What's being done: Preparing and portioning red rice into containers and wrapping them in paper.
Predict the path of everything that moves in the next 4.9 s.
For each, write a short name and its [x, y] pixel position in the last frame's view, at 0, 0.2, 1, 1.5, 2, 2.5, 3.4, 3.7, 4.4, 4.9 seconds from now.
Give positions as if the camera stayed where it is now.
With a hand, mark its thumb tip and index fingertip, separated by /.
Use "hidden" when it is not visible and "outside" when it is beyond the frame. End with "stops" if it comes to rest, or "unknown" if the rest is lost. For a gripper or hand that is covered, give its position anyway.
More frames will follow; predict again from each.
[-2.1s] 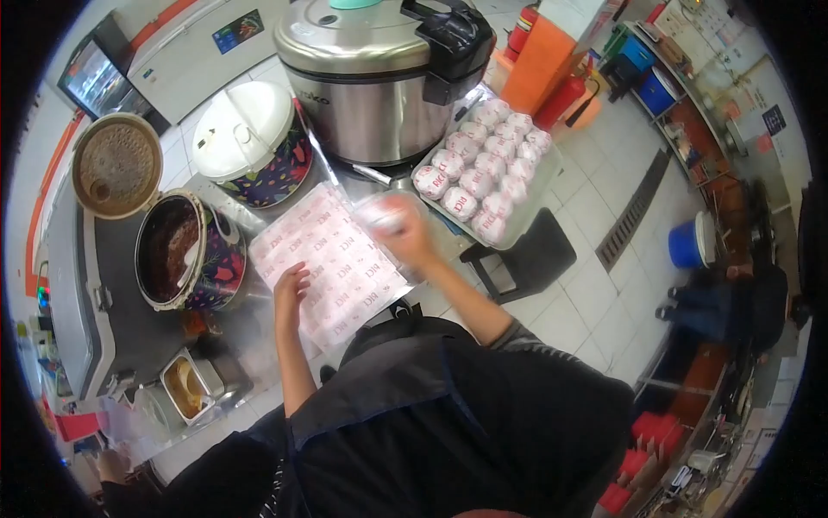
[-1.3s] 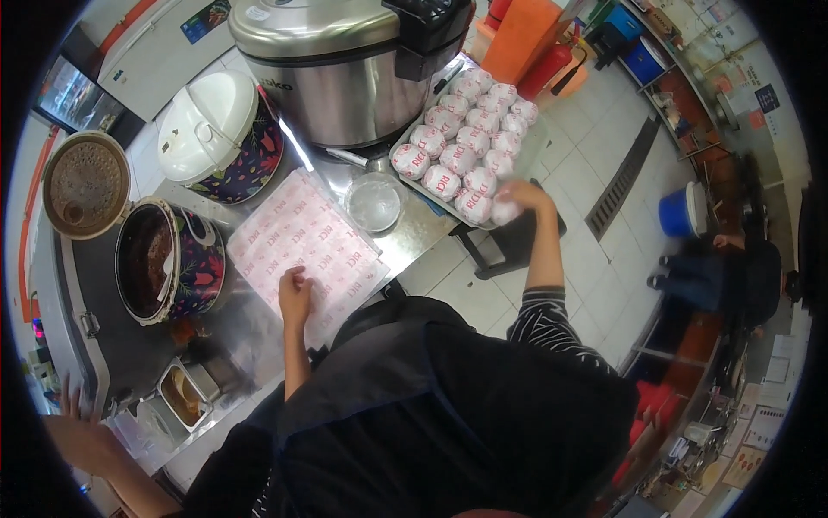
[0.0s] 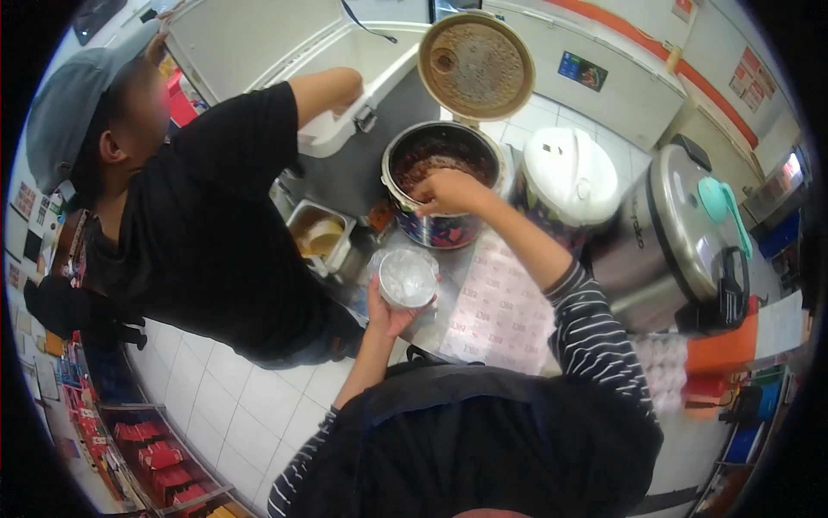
small plastic-lined bowl: [408, 278] [369, 267] [388, 174] [401, 171] [458, 198] [444, 196] [385, 90] [400, 98] [405, 91] [373, 99]
white rice paddle: hidden hidden [463, 198] [452, 201] [444, 194] [445, 192] [444, 138] [426, 132] [420, 126] [453, 173]
left hand: [371, 270]/[412, 256] [348, 276]/[383, 260] [366, 235]/[406, 226] [371, 234]/[411, 224] [373, 233]/[411, 222] [375, 233]/[412, 223] [398, 141]/[423, 142] [394, 147]/[434, 143] [389, 146]/[439, 148] [339, 194]/[382, 189]
right hand: [422, 210]/[419, 193] [464, 175]/[463, 172] [470, 187]/[479, 182] [453, 196]/[458, 191] [448, 192]/[449, 187] [448, 190]/[449, 186] [463, 142]/[465, 140] [463, 143]/[458, 129] [453, 130]/[450, 126] [469, 166]/[471, 164]

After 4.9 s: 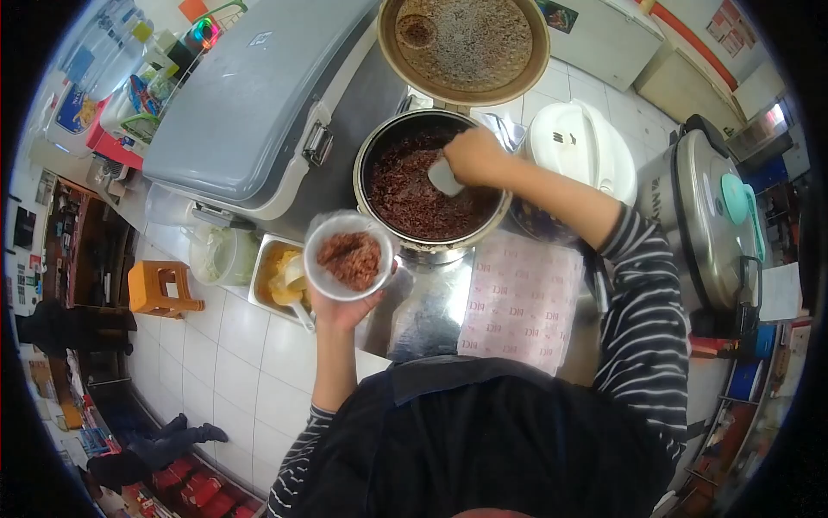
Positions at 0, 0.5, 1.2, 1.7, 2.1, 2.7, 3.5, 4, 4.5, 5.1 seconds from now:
small plastic-lined bowl: [348, 258] [349, 274] [350, 258] [427, 184] [424, 185] [416, 209] [501, 247] [599, 321] [520, 322] [538, 312]
white rice paddle: [445, 176] [429, 217] [444, 174] [427, 172] [447, 157] [421, 183] [445, 186] stops
left hand: [309, 244]/[362, 223] [310, 268]/[359, 246] [301, 242]/[354, 217] [378, 161]/[428, 153] [381, 166]/[436, 155] [365, 179]/[422, 169] [454, 234]/[477, 206] [486, 340]/[484, 301] [475, 355]/[471, 307] [479, 372]/[489, 359]
right hand: [464, 166]/[465, 162] [441, 212]/[446, 203] [458, 172]/[454, 170] [478, 204]/[458, 165] [503, 157]/[482, 131] [461, 199]/[446, 192] [527, 240]/[509, 226] [628, 316]/[609, 298] [500, 328]/[515, 304] [536, 305]/[552, 285]

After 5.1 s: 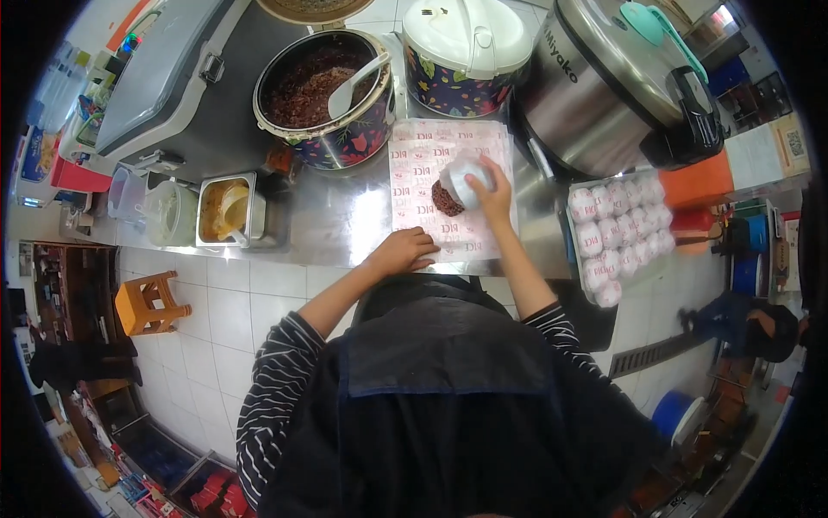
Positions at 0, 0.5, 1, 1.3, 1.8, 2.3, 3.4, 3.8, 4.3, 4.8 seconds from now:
small plastic-lined bowl: [467, 181] [499, 191] [541, 205] [549, 213] stops
printed rice wrapping paper sheet: [448, 188] [448, 188] [448, 188] [448, 188] [452, 184] [451, 187] [449, 204] [447, 209] [450, 188] [448, 198]
left hand: [430, 267]/[436, 250] [436, 259]/[438, 249] [436, 241]/[435, 240] [436, 236]/[433, 238] [432, 242]/[431, 238] [437, 248]/[433, 240] [454, 251]/[465, 221] [418, 231]/[403, 191] [402, 220]/[409, 215] [401, 234]/[405, 225]
right hand: [466, 179]/[481, 159] [523, 181]/[524, 171] [548, 211]/[573, 196] [479, 246]/[475, 229] [475, 247]/[476, 240] [465, 243]/[467, 241] [483, 190]/[487, 187] [488, 239]/[494, 203] [491, 223]/[485, 216] [490, 234]/[491, 228]

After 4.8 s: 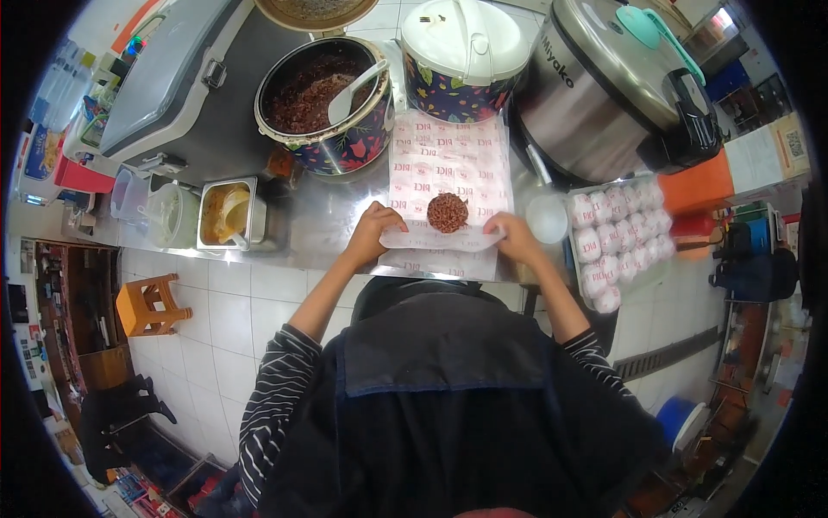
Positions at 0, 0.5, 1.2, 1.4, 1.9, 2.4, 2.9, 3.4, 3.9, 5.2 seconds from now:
printed rice wrapping paper sheet: [446, 205] [449, 204] [450, 191] [449, 189] [443, 201] [445, 215] [446, 207] [450, 212] [469, 206] [408, 205]
left hand: [400, 240]/[404, 231] [433, 237]/[443, 217] [452, 222]/[455, 200] [449, 219]/[454, 199] [445, 206]/[453, 189] [422, 235]/[429, 216] [424, 209]/[419, 195] [425, 215]/[429, 211] [440, 205]/[439, 199] [418, 201]/[417, 194]
right hand: [488, 240]/[490, 234] [490, 211]/[497, 218] [452, 171]/[450, 156] [449, 169]/[449, 155] [458, 206]/[457, 199] [475, 232]/[473, 224] [468, 210]/[473, 201] [473, 220]/[472, 217] [477, 202]/[481, 203] [414, 208]/[416, 199]

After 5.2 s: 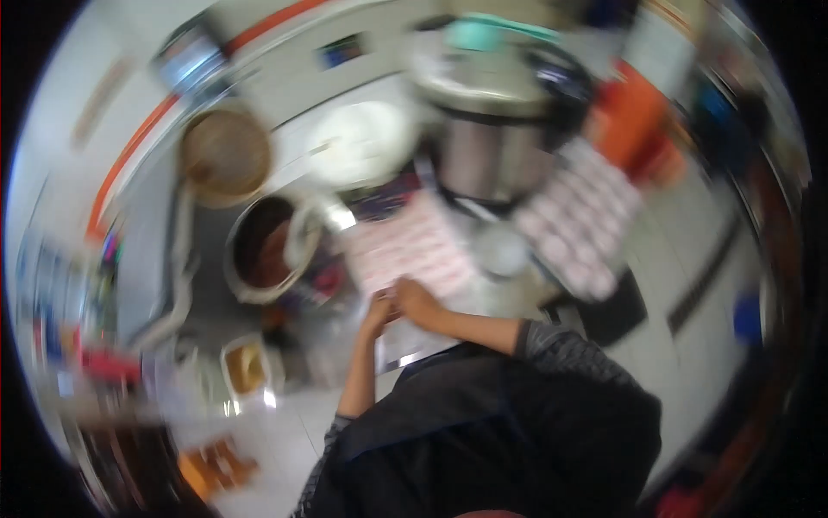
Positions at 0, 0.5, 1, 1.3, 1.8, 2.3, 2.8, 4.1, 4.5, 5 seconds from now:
small plastic-lined bowl: [499, 250] [499, 250] [499, 250] [499, 250] [389, 310] [274, 366] [280, 347] [295, 332] [290, 333] [287, 333]
white rice paddle: [299, 238] [299, 238] [299, 238] [299, 238] [299, 238] [300, 250] [258, 267] [285, 263] [287, 263] [286, 246]
printed rice wrapping paper sheet: [392, 302] [524, 245] [620, 268] [603, 239] hidden hidden hidden hidden hidden hidden
left hand: [397, 295]/[396, 289] [407, 293]/[394, 273] [428, 301]/[409, 276] [425, 295]/[401, 273] [383, 298]/[396, 280] [260, 380]/[273, 343] [264, 369]/[284, 340] [283, 342]/[296, 327] [281, 342]/[295, 325] [285, 340]/[302, 324]
right hand: [396, 302]/[395, 294] [510, 250]/[517, 239] [624, 257]/[625, 258] [588, 240]/[614, 221] [423, 328]/[363, 294] [310, 235]/[308, 222] [258, 248]/[262, 242] [274, 246]/[275, 244] [285, 243]/[286, 240] [294, 242]/[299, 235]

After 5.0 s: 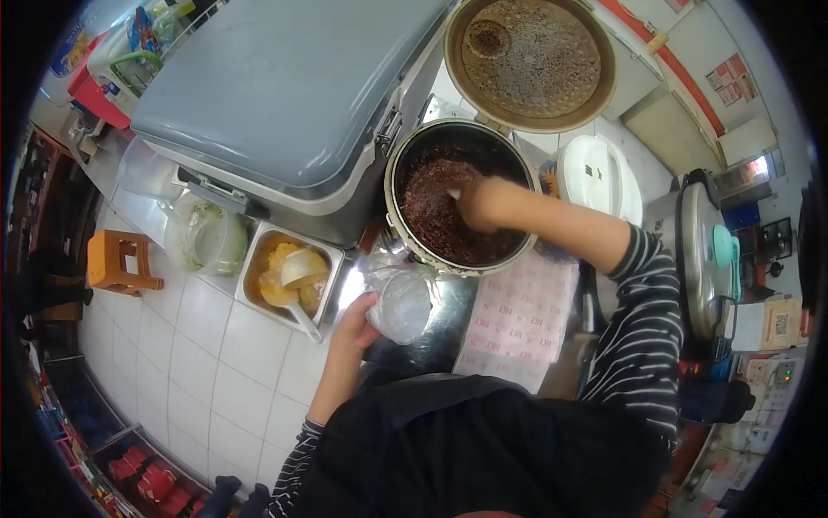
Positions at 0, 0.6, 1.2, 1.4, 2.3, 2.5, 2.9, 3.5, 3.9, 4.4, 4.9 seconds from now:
small plastic-lined bowl: [400, 304] [397, 315] [375, 318] [363, 312] [369, 304] [375, 304] [376, 303] [388, 221] [434, 185] [427, 189] [364, 249]
white rice paddle: [455, 194] [501, 236] [483, 227] [465, 236] [463, 193] [458, 219] [467, 225] [503, 171] [486, 182] [504, 169] [472, 160]
left hand: [371, 292]/[392, 279] [368, 294]/[389, 282] [343, 288]/[367, 281] [334, 277]/[361, 272] [346, 279]/[375, 269] [342, 279]/[377, 269] [344, 278]/[383, 269] [384, 207]/[399, 193] [431, 163]/[466, 164] [415, 169]/[474, 174] [350, 249]/[405, 219]
right hand: [477, 209]/[482, 202] [526, 214]/[531, 211] [498, 222]/[500, 222] [475, 224]/[477, 226] [481, 184]/[484, 181] [466, 216]/[469, 211] [474, 224]/[471, 222] [506, 169]/[507, 176] [525, 214]/[513, 181] [555, 191]/[549, 180] [488, 167]/[490, 168]

